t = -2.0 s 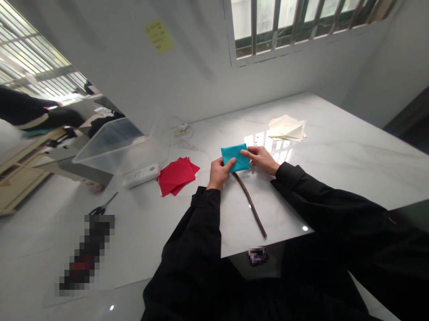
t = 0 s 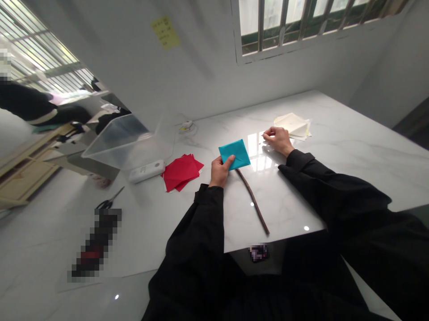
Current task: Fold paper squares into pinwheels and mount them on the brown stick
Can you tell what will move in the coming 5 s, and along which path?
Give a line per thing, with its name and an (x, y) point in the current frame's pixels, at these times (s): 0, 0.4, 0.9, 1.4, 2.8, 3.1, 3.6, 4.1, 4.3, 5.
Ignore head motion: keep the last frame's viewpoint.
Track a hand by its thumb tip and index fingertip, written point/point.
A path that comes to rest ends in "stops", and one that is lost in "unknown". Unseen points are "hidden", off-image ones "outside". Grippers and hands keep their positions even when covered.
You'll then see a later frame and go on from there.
small pin: (264, 137) (255, 139) (249, 138) (238, 152) (238, 156) stops
right hand: (264, 135)/(264, 137) (254, 136)/(256, 138) (248, 137)/(250, 137) (238, 152)/(239, 152) (238, 155)/(240, 156) stops

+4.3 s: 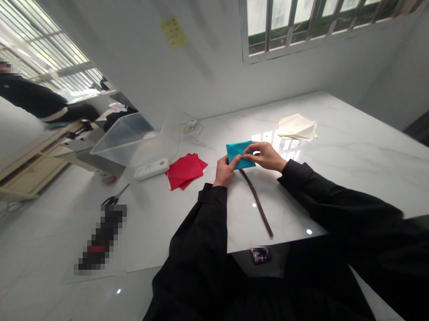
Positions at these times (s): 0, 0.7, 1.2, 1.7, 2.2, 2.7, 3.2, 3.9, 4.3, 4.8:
right hand: (242, 156)/(243, 157) (242, 156)/(244, 156) (242, 155)/(245, 156) (240, 154)/(243, 135) (241, 155)/(244, 145) (242, 155)/(245, 149) (242, 155)/(247, 153) stops

